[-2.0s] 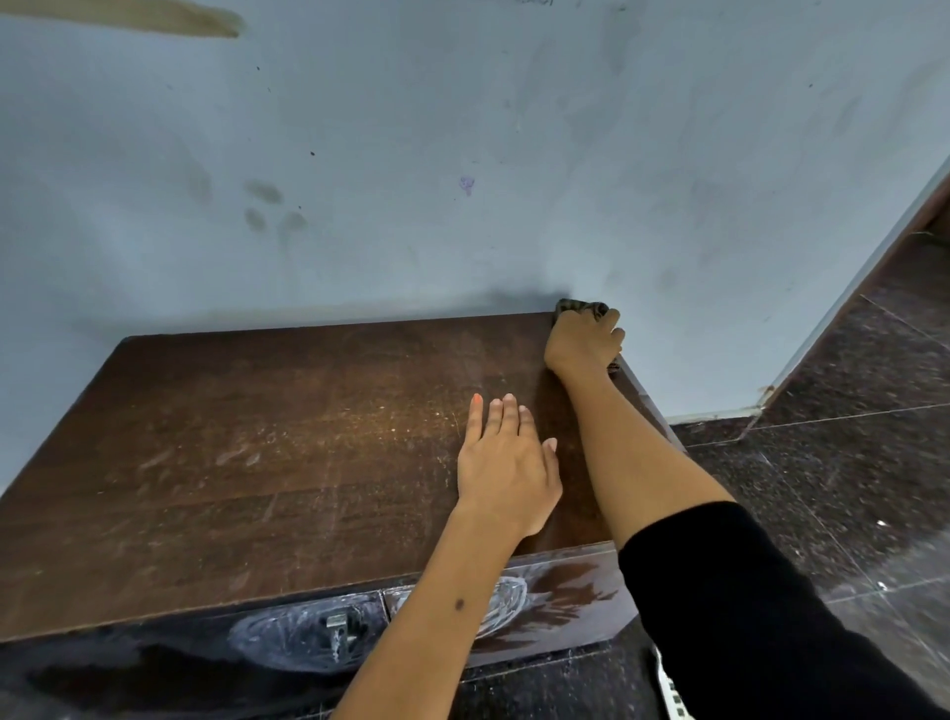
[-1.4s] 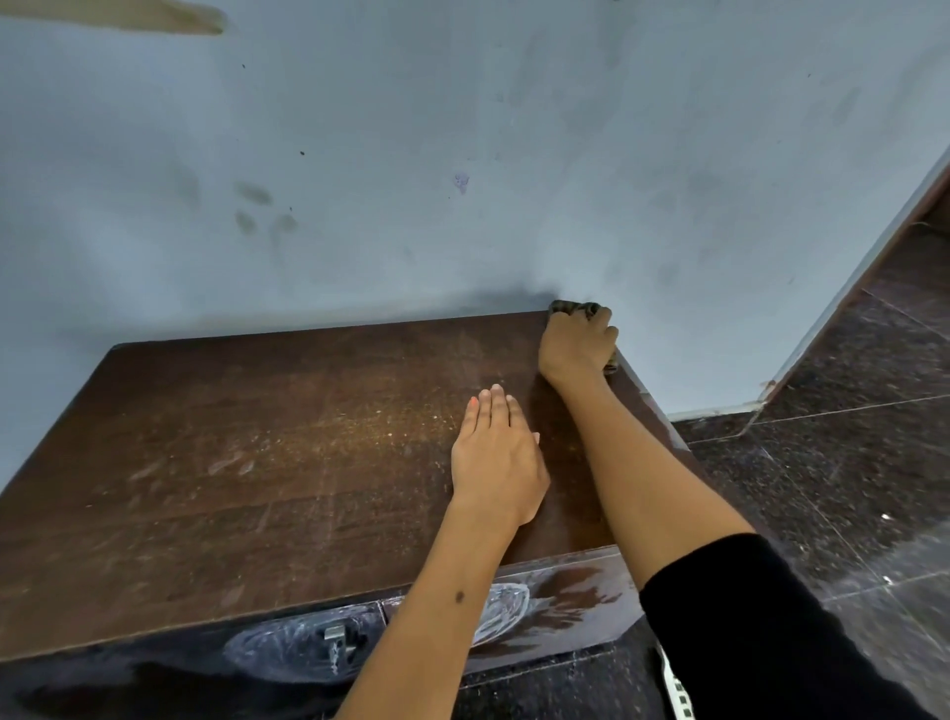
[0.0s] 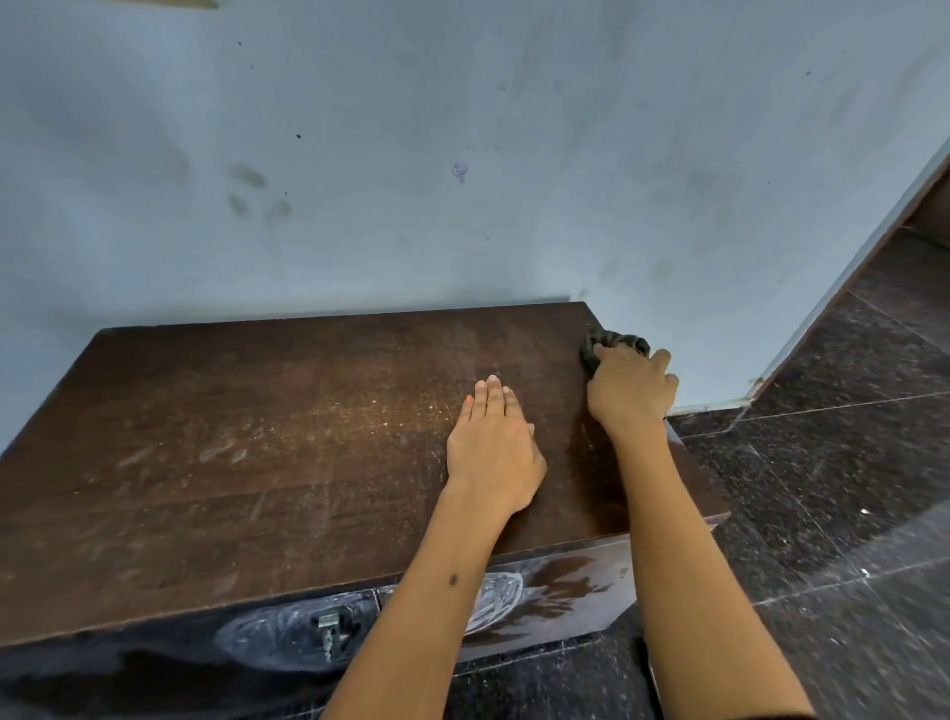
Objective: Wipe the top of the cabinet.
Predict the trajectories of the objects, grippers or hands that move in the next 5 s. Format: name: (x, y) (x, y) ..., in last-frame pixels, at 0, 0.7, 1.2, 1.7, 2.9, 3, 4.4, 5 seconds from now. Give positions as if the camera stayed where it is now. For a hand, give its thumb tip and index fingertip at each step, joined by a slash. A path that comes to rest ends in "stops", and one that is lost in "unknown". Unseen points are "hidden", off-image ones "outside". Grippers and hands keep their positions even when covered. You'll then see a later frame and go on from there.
green checkered cloth: (613, 349) (651, 394) (675, 423) (676, 423) (489, 437) (387, 454) (484, 411) (525, 404)
left hand: (528, 418)/(506, 374) (530, 420)/(507, 373) (530, 420)/(508, 374) (471, 438)/(448, 393) (233, 464)/(223, 421) (221, 460)/(214, 418) (1, 469)/(20, 442) outside
right hand: (610, 372)/(600, 359) (647, 417)/(637, 376) (668, 457)/(664, 406) (660, 455)/(660, 409) (458, 472)/(472, 437) (342, 498)/(365, 438) (456, 444)/(467, 414) outside

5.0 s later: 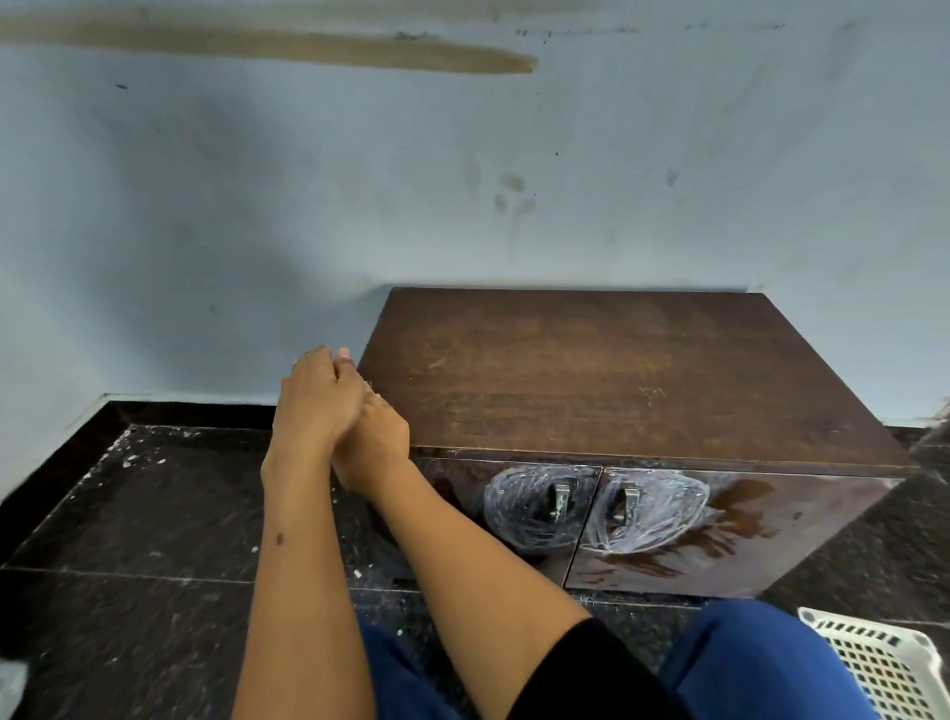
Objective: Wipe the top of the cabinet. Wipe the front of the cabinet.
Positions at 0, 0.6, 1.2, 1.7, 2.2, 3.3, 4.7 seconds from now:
green checkered cloth: (721, 359) (753, 360) (455, 334) (467, 299) (733, 307) (503, 399) (656, 607)
left hand: (338, 347)/(343, 375) (452, 358)/(437, 351) (433, 333)/(416, 326) (478, 316)/(458, 304) (520, 337)/(500, 326) (321, 411)/(342, 440) (521, 458)/(502, 416)
right hand: (334, 424)/(335, 382) (740, 379)/(743, 358) (434, 351)/(440, 337) (460, 315)/(450, 294) (727, 318)/(720, 304) (509, 427)/(491, 394) (687, 582)/(632, 559)

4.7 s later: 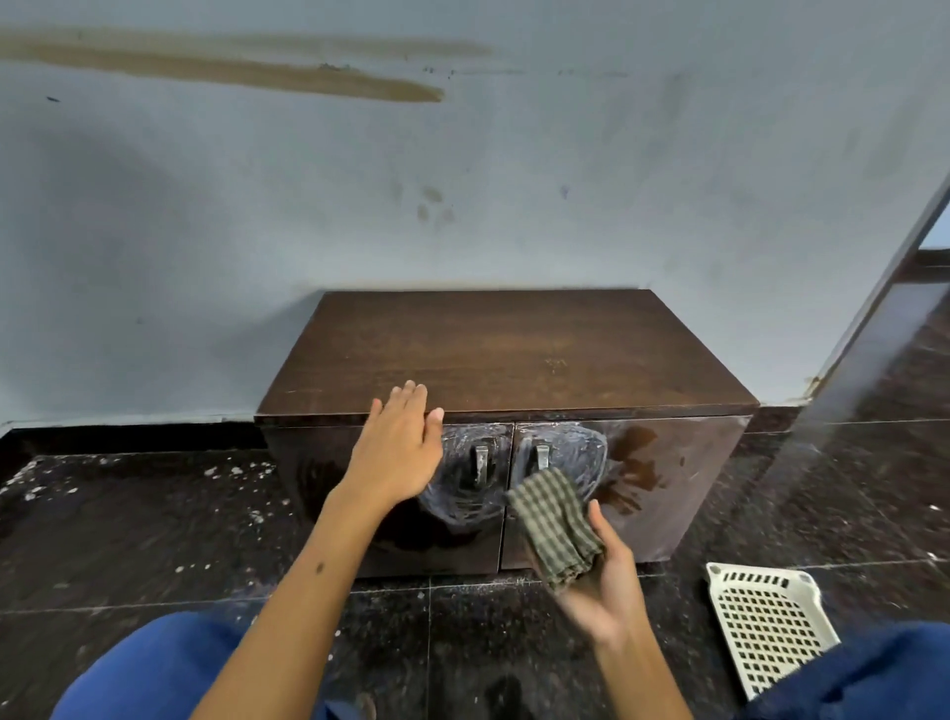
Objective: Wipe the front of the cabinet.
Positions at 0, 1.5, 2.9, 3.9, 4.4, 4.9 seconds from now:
green checkered cloth: (555, 526) (551, 445) (562, 445) (578, 444) (556, 453) (571, 456)
left hand: (435, 407)/(421, 378) (489, 422)/(474, 394) (500, 430)/(482, 398) (505, 434)/(489, 397) stops
right hand: (575, 495)/(538, 493) (538, 473)/(536, 436) (559, 470)/(549, 435) (570, 476)/(565, 439) (555, 482)/(539, 448) (575, 491)/(562, 451)

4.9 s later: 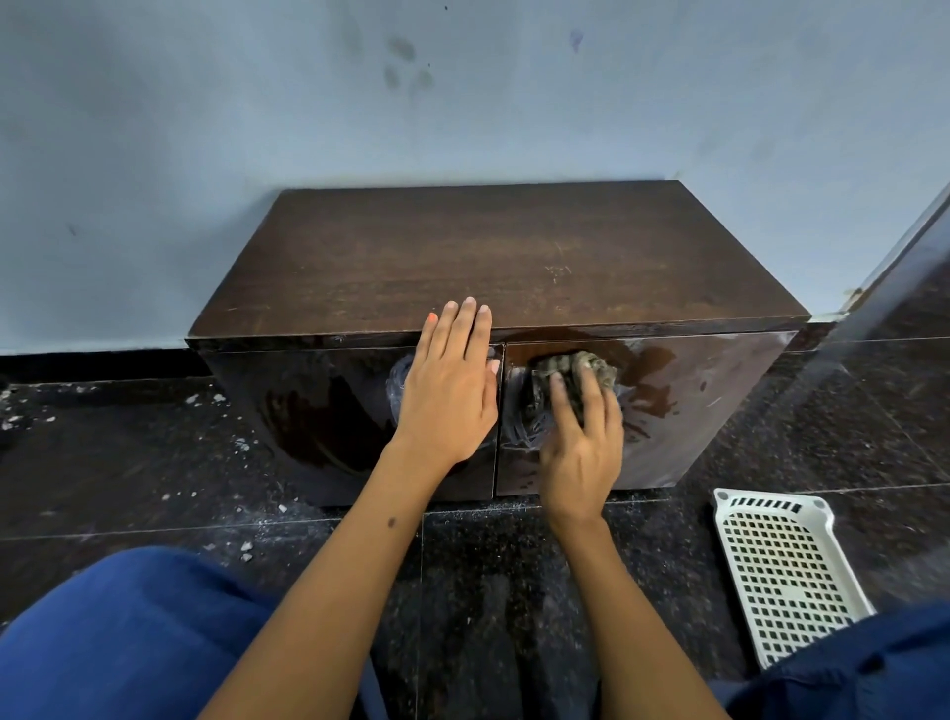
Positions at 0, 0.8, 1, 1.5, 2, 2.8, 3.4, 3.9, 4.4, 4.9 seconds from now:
green checkered cloth: (572, 382) (554, 394) (559, 427) (550, 425) (579, 375) (642, 425) (637, 368) (582, 378) (569, 369) (544, 367)
right hand: (575, 422)/(562, 376) (557, 440)/(545, 400) (559, 466)/(548, 424) (543, 467)/(534, 426) (557, 402)/(559, 368) (673, 409)/(688, 416) (600, 379)/(631, 355) (559, 402)/(567, 368) (560, 397)/(552, 368) (535, 399)/(526, 368)

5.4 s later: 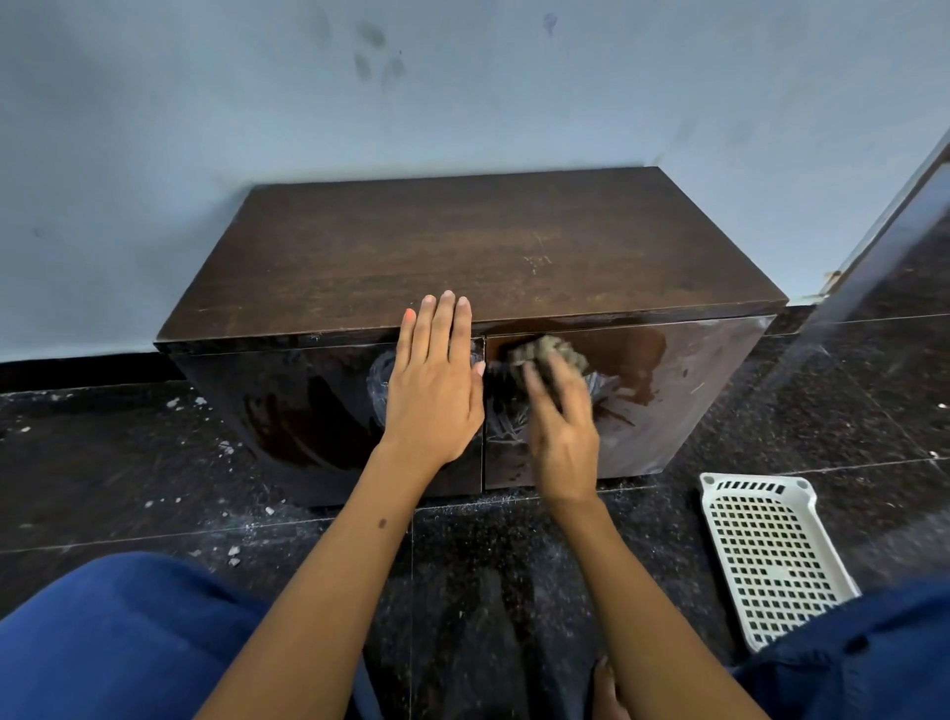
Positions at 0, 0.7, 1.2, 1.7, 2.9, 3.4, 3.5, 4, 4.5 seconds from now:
green checkered cloth: (545, 364) (594, 371) (565, 375) (585, 380) (555, 390) (562, 412) (573, 446) (595, 404) (591, 402)
left hand: (474, 359)/(455, 303) (485, 370)/(475, 310) (484, 380)/(470, 319) (530, 418)/(515, 387) (527, 413)/(519, 386) (528, 413)/(519, 387) (530, 413)/(521, 387) (528, 411)/(519, 385) (522, 404)/(521, 386)
right hand: (544, 398)/(533, 360) (578, 405)/(582, 366) (548, 412)/(553, 370) (562, 414)/(577, 375) (526, 430)/(541, 388) (545, 437)/(564, 401) (590, 453)/(608, 438) (566, 413)/(592, 396) (573, 410)/(593, 392)

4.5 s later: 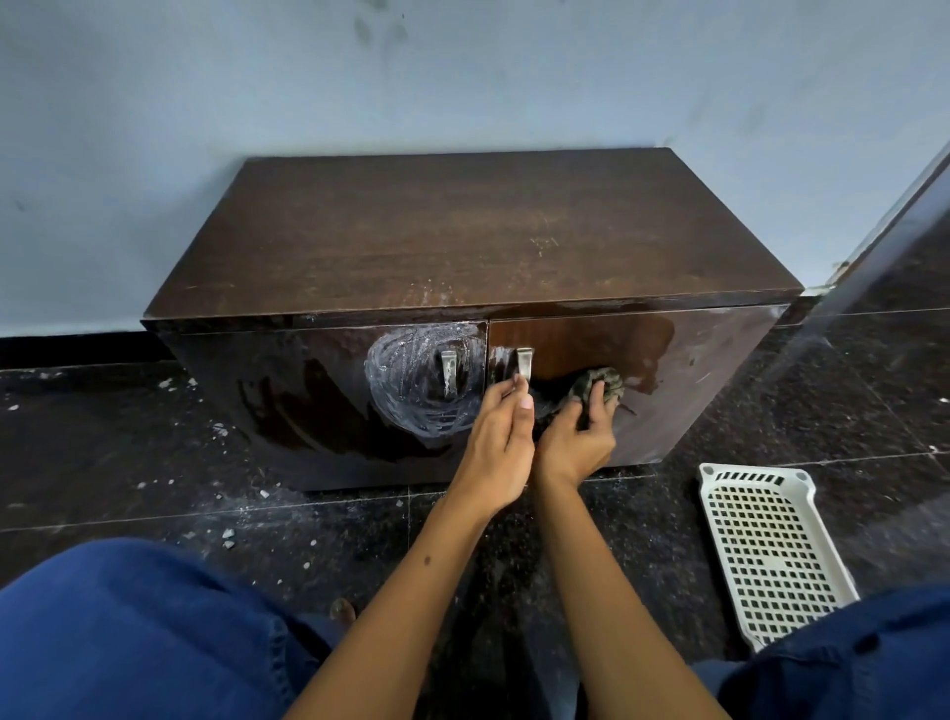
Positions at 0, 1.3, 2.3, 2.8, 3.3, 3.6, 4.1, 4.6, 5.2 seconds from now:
green checkered cloth: (595, 392) (579, 384) (563, 451) (563, 391) (546, 404) (544, 401) (518, 434) stops
left hand: (526, 393)/(524, 374) (522, 396)/(523, 377) (526, 392)/(531, 381) (516, 388)/(525, 377) (510, 384)/(525, 375) (511, 384)/(525, 374) (472, 400)/(492, 397) (449, 396)/(453, 395) (448, 390)/(439, 373)
right hand: (577, 399)/(597, 382) (548, 404)/(574, 373) (571, 433)/(559, 427) (525, 417)/(557, 381) (517, 428)/(536, 392) (515, 425)/(538, 395) (504, 439)/(522, 428) (519, 436)/(530, 418) (505, 441)/(524, 418)

